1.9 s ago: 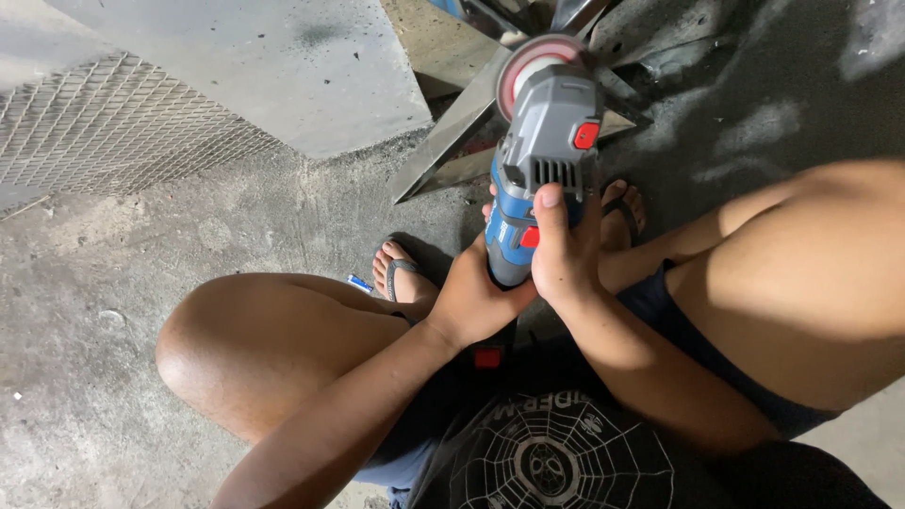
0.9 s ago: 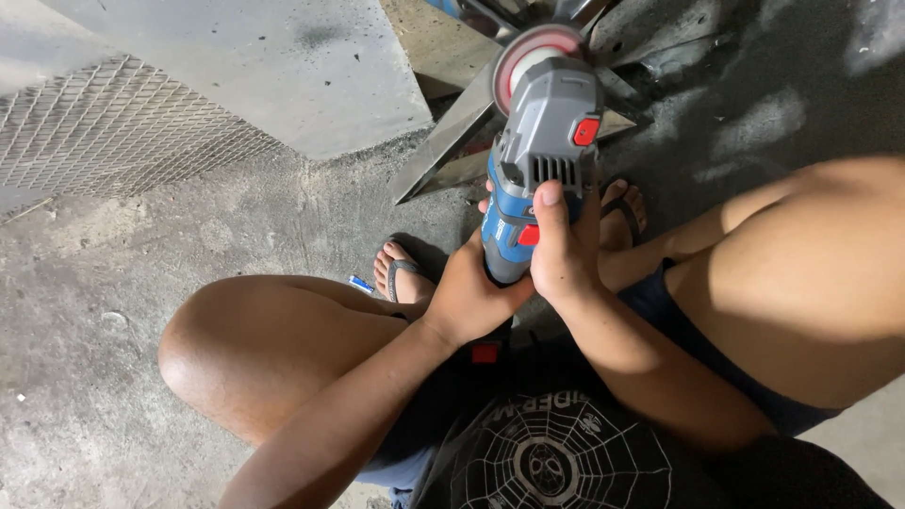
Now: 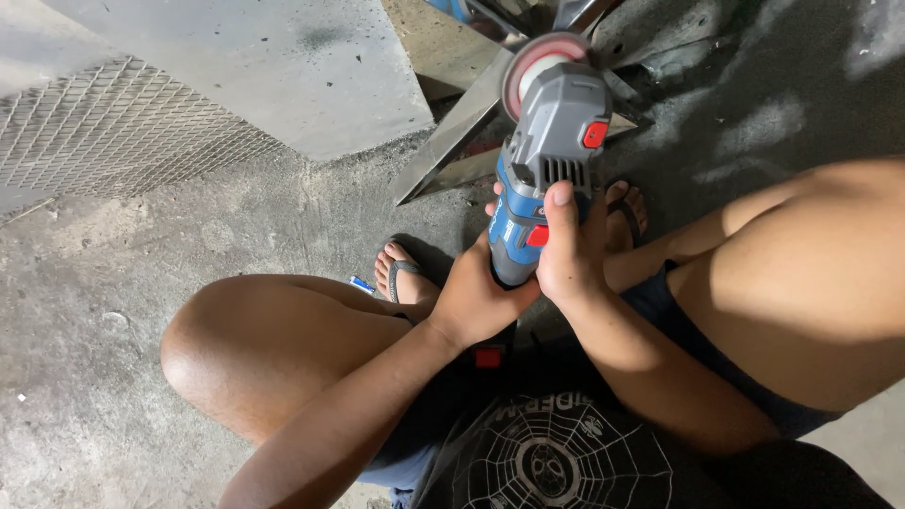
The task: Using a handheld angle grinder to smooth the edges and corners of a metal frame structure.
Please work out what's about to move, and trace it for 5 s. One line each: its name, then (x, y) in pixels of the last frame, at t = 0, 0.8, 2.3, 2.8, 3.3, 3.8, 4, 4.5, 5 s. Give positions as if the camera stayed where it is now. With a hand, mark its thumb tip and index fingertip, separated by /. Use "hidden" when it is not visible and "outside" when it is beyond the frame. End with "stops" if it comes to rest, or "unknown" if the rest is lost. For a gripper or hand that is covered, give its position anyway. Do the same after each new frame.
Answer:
left hand: (550, 282)/(524, 248) (550, 280)/(527, 247) (550, 279)/(524, 244) (549, 279)/(522, 243) (546, 279)/(520, 242) (542, 284)/(527, 247) (531, 276)/(512, 240) (516, 269)/(494, 241) (522, 263)/(496, 236)
right hand: (553, 178)/(497, 174) (554, 177)/(509, 172) (542, 175)/(504, 166) (550, 177)/(511, 163) (544, 187)/(512, 154) (516, 195)/(571, 154) (503, 198)/(541, 164) (477, 200)/(533, 153) (476, 199)/(535, 141)

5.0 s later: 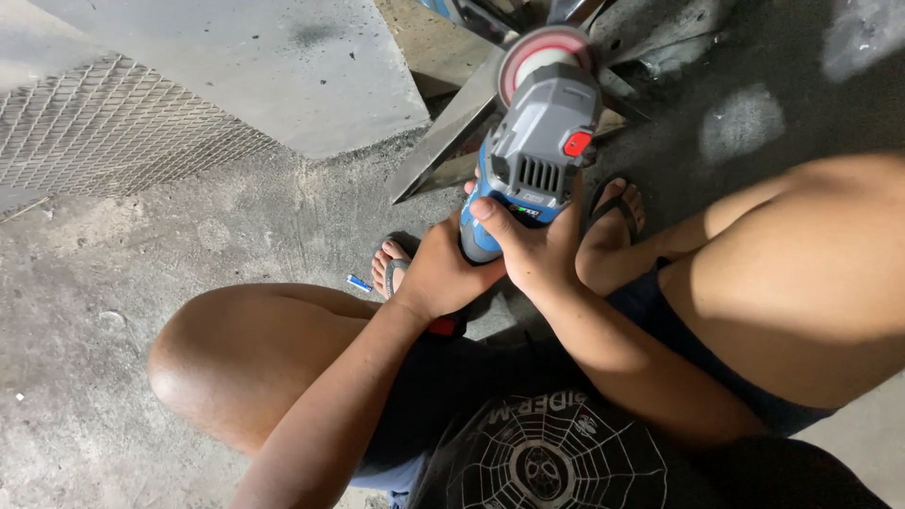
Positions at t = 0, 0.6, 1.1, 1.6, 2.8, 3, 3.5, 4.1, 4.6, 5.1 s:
right hand: (469, 200)/(530, 140) (464, 197)/(520, 137) (490, 183)/(519, 152) (455, 201)/(500, 138) (481, 191)/(525, 151) (466, 193)/(516, 143) (473, 196)/(516, 145) (452, 206)/(513, 136) (471, 205)/(560, 146) (461, 200)/(557, 130)

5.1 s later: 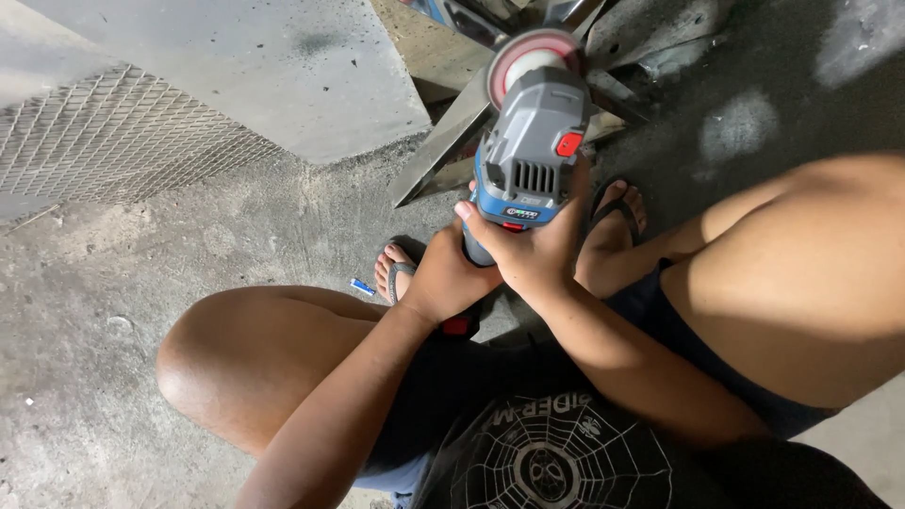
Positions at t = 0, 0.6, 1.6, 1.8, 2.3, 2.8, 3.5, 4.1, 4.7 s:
left hand: (518, 267)/(494, 237) (522, 269)/(497, 240) (525, 267)/(495, 240) (519, 264)/(494, 240) (520, 261)/(498, 238) (525, 266)/(496, 239) (527, 267)/(499, 239) (527, 264)/(500, 237) (541, 275)/(511, 239)
right hand: (460, 204)/(554, 134) (472, 201)/(561, 135) (470, 205)/(567, 137) (457, 206)/(547, 137) (457, 211)/(530, 139) (471, 204)/(570, 137) (473, 206)/(551, 139) (462, 206)/(547, 138) (466, 203)/(553, 132)

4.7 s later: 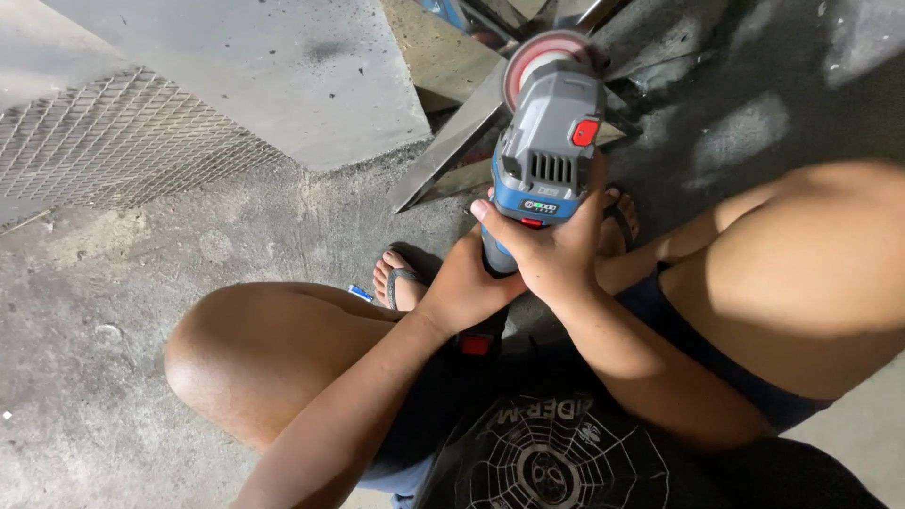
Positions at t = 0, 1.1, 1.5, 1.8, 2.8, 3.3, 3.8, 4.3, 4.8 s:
blue and gray cordless angle grinder: (544, 164) (524, 168) (537, 176) (538, 174) (544, 177) (531, 178) (535, 181) (541, 179) (523, 176)
left hand: (548, 277)/(518, 244) (530, 264)/(511, 234) (532, 270)/(510, 240) (535, 274)/(511, 246) (538, 277)/(509, 247) (536, 267)/(512, 240) (533, 274)/(511, 246) stops
right hand: (478, 206)/(561, 140) (467, 206)/(545, 131) (473, 212)/(549, 145) (474, 211)/(555, 147) (478, 210)/(556, 151) (470, 214)/(541, 147) (472, 217)/(553, 149) (474, 217)/(551, 150) (464, 220)/(533, 137)

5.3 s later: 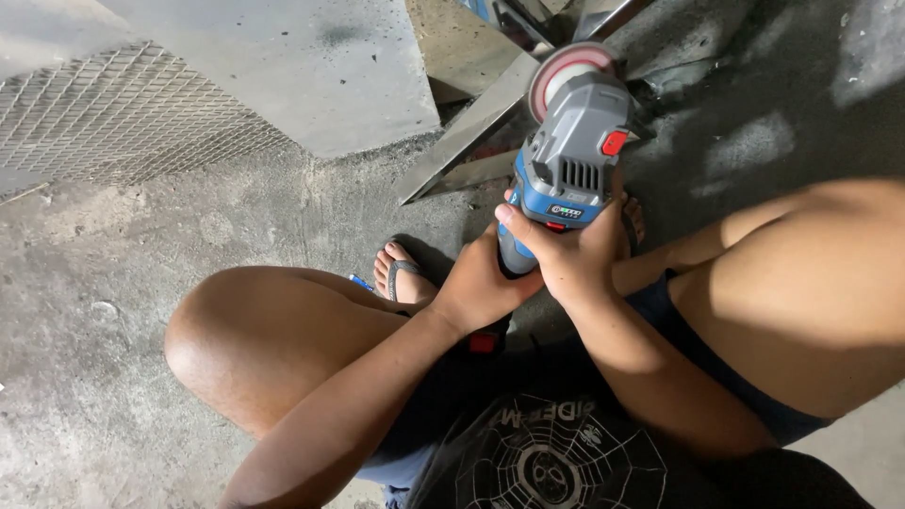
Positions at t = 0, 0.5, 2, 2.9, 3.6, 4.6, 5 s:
blue and gray cordless angle grinder: (568, 170) (548, 168) (566, 169) (545, 164) (561, 171) (559, 170) (531, 168)
right hand: (494, 207)/(549, 159) (479, 208)/(560, 135) (490, 202)/(584, 158) (486, 202)/(579, 142) (487, 203)/(576, 164) (496, 201)/(586, 158) (465, 198)/(569, 135)

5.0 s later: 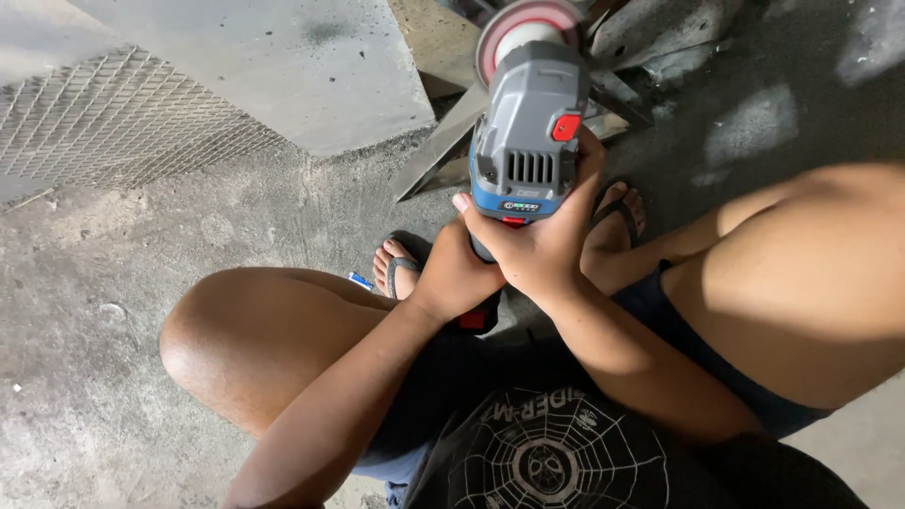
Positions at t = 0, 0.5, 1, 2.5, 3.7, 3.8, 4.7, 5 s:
blue and gray cordless angle grinder: (523, 161) (547, 164) (557, 160) (554, 158) (551, 160) (547, 158) (543, 162) (551, 162)
left hand: (533, 263)/(510, 229) (538, 275)/(510, 239) (550, 274)/(514, 236) (557, 281)/(526, 244) stops
right hand: (456, 193)/(559, 127) (480, 200)/(577, 145) (488, 199)/(582, 138) (492, 193)/(579, 150) (506, 194)/(583, 150) (503, 192)/(584, 144) (482, 196)/(571, 147) (502, 195)/(582, 153)

